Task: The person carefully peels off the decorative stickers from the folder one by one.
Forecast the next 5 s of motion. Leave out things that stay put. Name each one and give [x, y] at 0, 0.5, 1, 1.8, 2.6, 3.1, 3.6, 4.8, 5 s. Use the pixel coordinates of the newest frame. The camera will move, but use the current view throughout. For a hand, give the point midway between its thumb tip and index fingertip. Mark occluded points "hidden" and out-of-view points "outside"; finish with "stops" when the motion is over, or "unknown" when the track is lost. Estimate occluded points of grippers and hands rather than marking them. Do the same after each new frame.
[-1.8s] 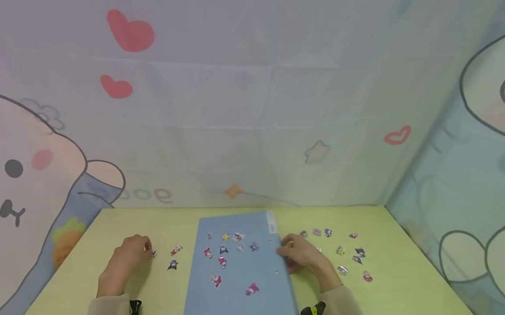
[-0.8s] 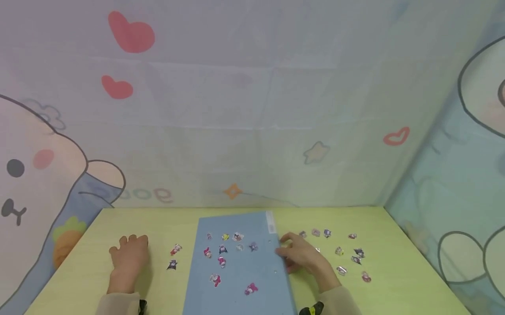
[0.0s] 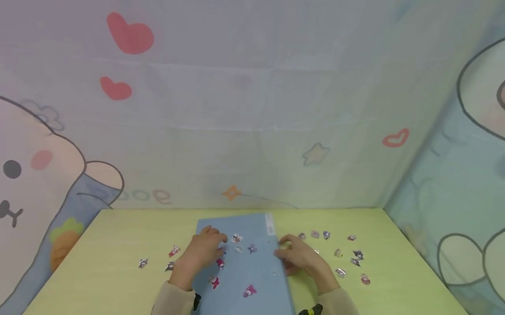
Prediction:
pale blue and white sticker: [238, 249] [238, 249] [240, 250] [240, 249] [196, 249] [154, 258] hidden [161, 254] [161, 254]
left hand: [234, 241] [246, 240] [247, 240] [247, 242] [207, 240] [169, 246] [177, 245] [216, 258] [234, 267]

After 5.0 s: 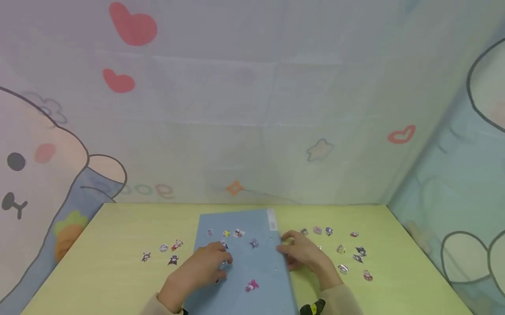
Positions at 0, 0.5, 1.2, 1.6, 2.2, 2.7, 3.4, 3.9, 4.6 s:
magenta hooded character sticker: [252, 285] [252, 285] [254, 285] [254, 286] [252, 286] [241, 276] [170, 241] [153, 242] [152, 242]
left hand: [236, 261] [260, 275] [260, 272] [263, 269] [259, 270] [249, 259] [185, 235] [167, 235] [165, 236]

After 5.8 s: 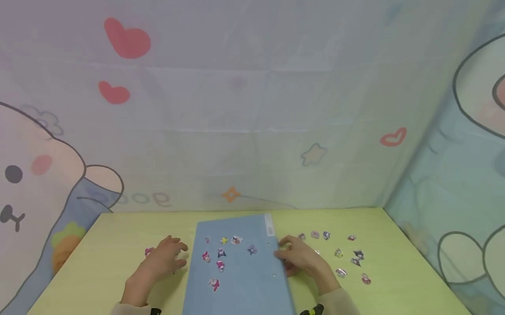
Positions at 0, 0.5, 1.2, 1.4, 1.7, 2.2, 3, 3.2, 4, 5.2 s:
red-pink and white character sticker: [215, 284] [215, 284] [216, 286] [216, 287] [216, 287] [217, 287] [217, 285] [216, 285] [216, 284] [145, 278]
left hand: [199, 250] [220, 271] [223, 274] [222, 273] [224, 272] [225, 274] [225, 273] [224, 273] [223, 272] [158, 264]

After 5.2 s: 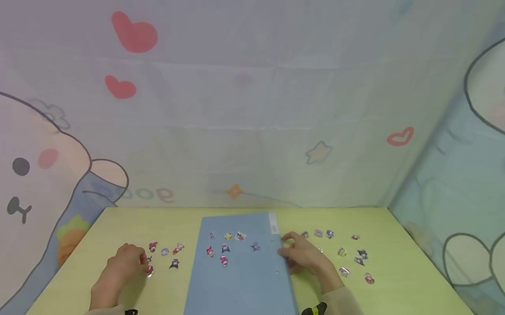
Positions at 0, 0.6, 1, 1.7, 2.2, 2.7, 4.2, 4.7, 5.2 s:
left hand: [162, 258] [160, 258] [168, 253] [214, 244] stops

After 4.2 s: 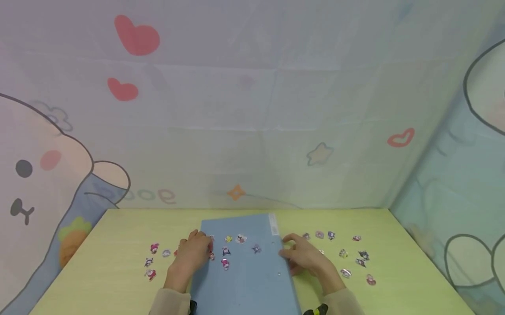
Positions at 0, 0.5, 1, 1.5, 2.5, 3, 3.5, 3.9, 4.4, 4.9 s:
pink bunny sticker: [211, 255] [211, 256] [211, 256] [204, 255] [127, 277] stops
left hand: [220, 245] [220, 244] [219, 244] [212, 242] [143, 263] [142, 265] [147, 260] [173, 249] [224, 240] [234, 242]

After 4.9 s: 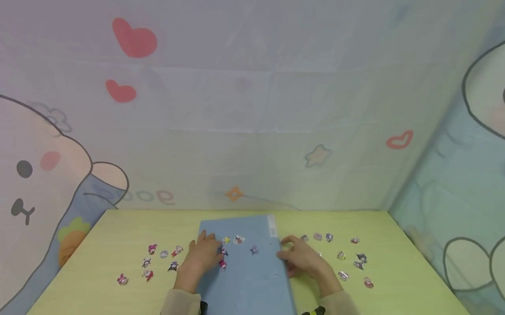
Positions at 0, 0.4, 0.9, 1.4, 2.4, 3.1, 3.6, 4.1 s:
dark purple jester-hat character sticker: [225, 253] [225, 253] [225, 254] [223, 254] [164, 278] stops
left hand: [232, 244] [233, 246] [233, 243] [230, 241] [178, 263] [179, 265] [186, 258] [215, 258]

